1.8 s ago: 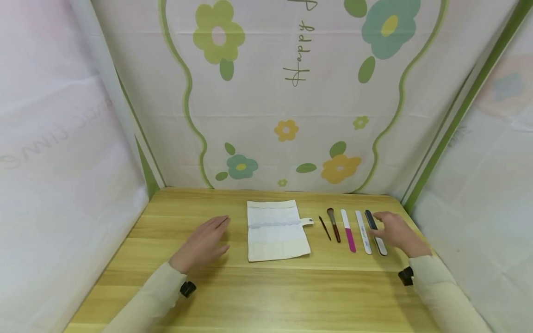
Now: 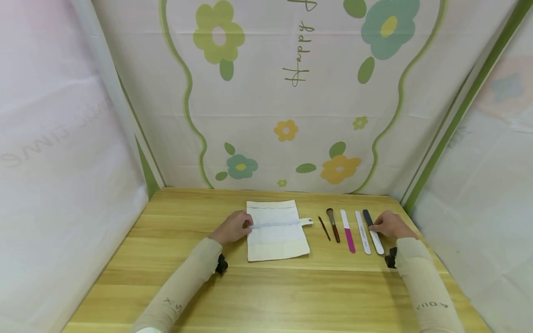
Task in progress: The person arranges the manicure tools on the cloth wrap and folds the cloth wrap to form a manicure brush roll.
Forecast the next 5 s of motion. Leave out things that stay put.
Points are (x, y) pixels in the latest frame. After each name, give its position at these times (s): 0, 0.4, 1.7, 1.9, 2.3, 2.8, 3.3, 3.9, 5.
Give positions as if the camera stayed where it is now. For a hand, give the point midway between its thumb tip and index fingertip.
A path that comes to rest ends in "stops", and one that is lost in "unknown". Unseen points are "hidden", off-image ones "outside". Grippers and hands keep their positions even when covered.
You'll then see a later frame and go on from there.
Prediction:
navy and white nail file: (373, 231) (373, 232) (312, 205) (294, 203) (270, 198) (259, 190) (256, 193) (254, 203) (255, 218)
right hand: (376, 232) (375, 232) (312, 206) (294, 203) (270, 198) (258, 189) (257, 190) (254, 201) (256, 214)

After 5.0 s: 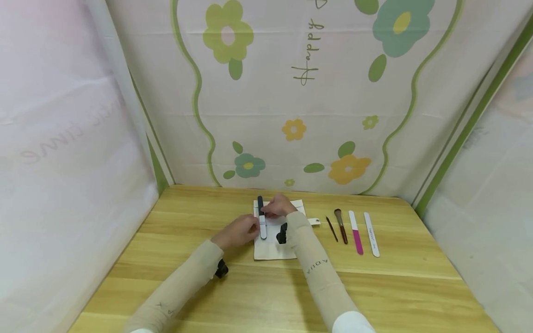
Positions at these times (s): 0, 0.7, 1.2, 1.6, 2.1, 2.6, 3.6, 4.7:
navy and white nail file: (261, 217) (261, 219) (262, 224) (262, 225) (262, 224) (262, 227) (259, 242) (259, 242)
left hand: (258, 234) (260, 246) (260, 245) (261, 245) (261, 246) (261, 244) (263, 237) (268, 226)
right hand: (263, 213) (261, 212) (263, 216) (263, 213) (262, 211) (262, 216) (300, 212) (359, 229)

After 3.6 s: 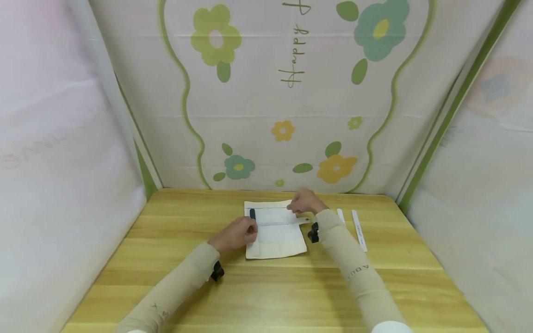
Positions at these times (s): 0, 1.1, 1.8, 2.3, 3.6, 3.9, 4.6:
pink and white nail file: (341, 217) (341, 217) (345, 229) (345, 229) (295, 208) (276, 203) (264, 192)
left hand: (255, 237) (259, 226) (261, 228) (261, 226) stops
right hand: (291, 211) (347, 226) (346, 228) (345, 228) (297, 206) (277, 201) (267, 191)

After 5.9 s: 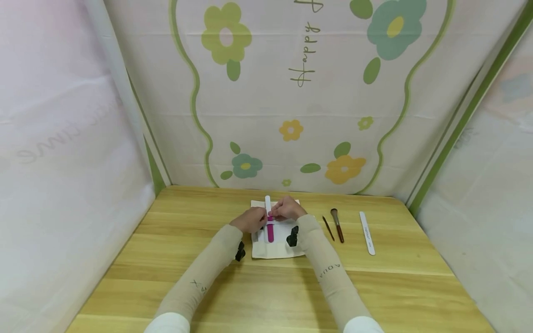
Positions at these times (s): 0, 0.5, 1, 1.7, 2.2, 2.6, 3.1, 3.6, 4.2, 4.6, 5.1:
pink and white nail file: (269, 218) (270, 223) (270, 224) (271, 224) (270, 228) stops
left hand: (265, 223) (266, 223) (265, 223) (265, 223) (265, 224) (266, 223) (267, 226) (274, 224) stops
right hand: (270, 215) (270, 220) (269, 214) (270, 216) (272, 217) (274, 221) (308, 214) (345, 215) (367, 225) stops

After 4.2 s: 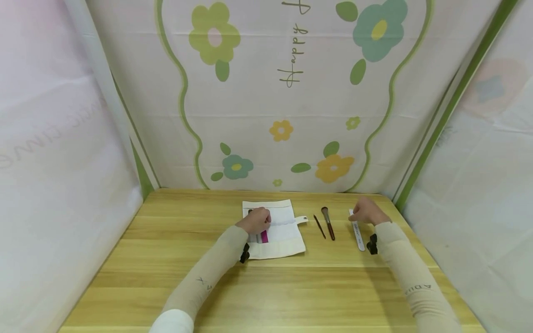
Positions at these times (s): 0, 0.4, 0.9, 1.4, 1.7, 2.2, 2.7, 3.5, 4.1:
white nail file: (356, 229) (356, 229) (358, 230) (356, 227) (352, 220) (332, 211) (299, 202) (277, 193) (272, 201)
right hand: (356, 222) (360, 225) (360, 225) (357, 223) (352, 217) (329, 208) (296, 198) (278, 188) (274, 196)

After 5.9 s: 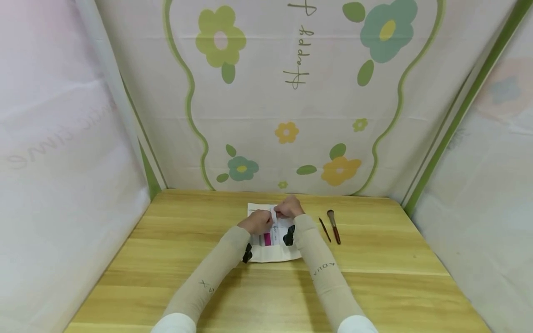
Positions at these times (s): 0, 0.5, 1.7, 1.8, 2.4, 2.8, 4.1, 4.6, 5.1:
thin brown brush: (325, 230) (325, 230) (325, 230) (325, 230) (325, 230) (326, 230) (324, 227) (309, 213) (286, 205)
left hand: (269, 226) (270, 226) (273, 228) (273, 228) (282, 227) (282, 228) (281, 229) stops
right hand: (277, 213) (278, 217) (307, 212) (314, 210) (328, 223) (328, 224) (326, 221) (310, 209) (285, 199)

